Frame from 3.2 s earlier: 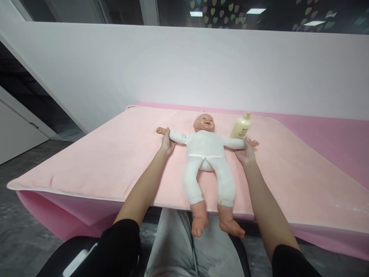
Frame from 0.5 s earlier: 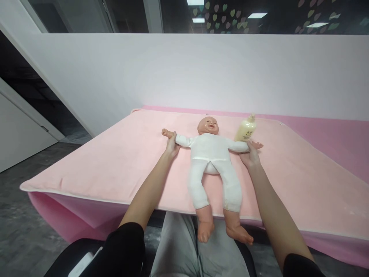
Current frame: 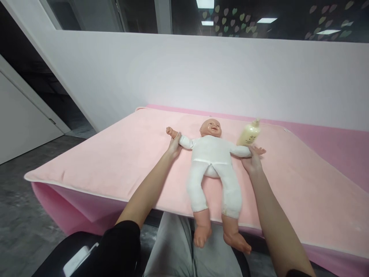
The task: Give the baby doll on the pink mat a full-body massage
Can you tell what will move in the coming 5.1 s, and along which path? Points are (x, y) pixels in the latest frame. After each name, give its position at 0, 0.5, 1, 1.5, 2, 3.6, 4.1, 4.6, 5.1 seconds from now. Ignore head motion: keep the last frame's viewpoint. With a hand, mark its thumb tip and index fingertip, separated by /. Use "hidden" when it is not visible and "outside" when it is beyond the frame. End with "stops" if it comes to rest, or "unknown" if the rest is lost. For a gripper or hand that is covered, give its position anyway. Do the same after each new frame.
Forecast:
left hand: (180, 132)/(180, 132) (178, 131)/(181, 132) (177, 132)/(180, 133) (176, 131)/(180, 133) (170, 135)/(158, 133) unknown
right hand: (249, 146)/(252, 144) (248, 145)/(252, 143) (254, 145)/(251, 143) (253, 145)/(251, 144) (252, 145)/(251, 144) (251, 150)/(257, 152) (251, 146)/(251, 145) unknown

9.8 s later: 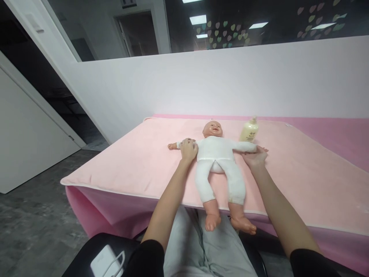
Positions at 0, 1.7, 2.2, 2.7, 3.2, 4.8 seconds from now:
left hand: (195, 144)/(195, 142) (176, 142)/(175, 137) stops

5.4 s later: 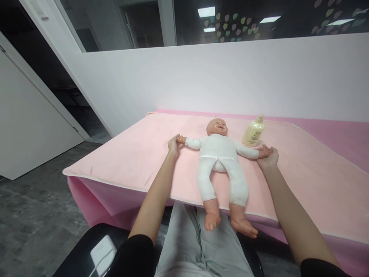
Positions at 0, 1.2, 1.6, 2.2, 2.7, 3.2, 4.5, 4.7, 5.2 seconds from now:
right hand: (271, 144)/(267, 146) (268, 144)/(266, 145) (262, 147)/(263, 145) (274, 147)/(266, 145) (272, 149)/(266, 144) (272, 148)/(267, 145) (267, 146)/(265, 141) (267, 146)/(266, 143) (262, 146)/(262, 142)

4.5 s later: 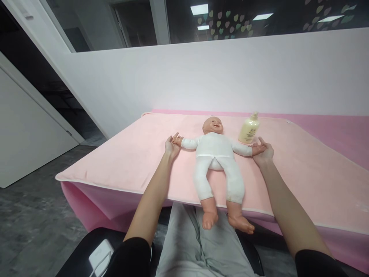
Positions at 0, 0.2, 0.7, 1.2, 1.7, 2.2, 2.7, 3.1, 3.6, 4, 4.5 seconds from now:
right hand: (263, 142)/(260, 138) (263, 143)/(262, 139) (258, 142)/(258, 139) (255, 141)/(256, 141) (268, 145)/(261, 139) (265, 143)/(261, 139) (265, 143)/(262, 140) (265, 143)/(262, 141) (265, 142)/(261, 140) (267, 142)/(261, 141) (262, 141)/(260, 140)

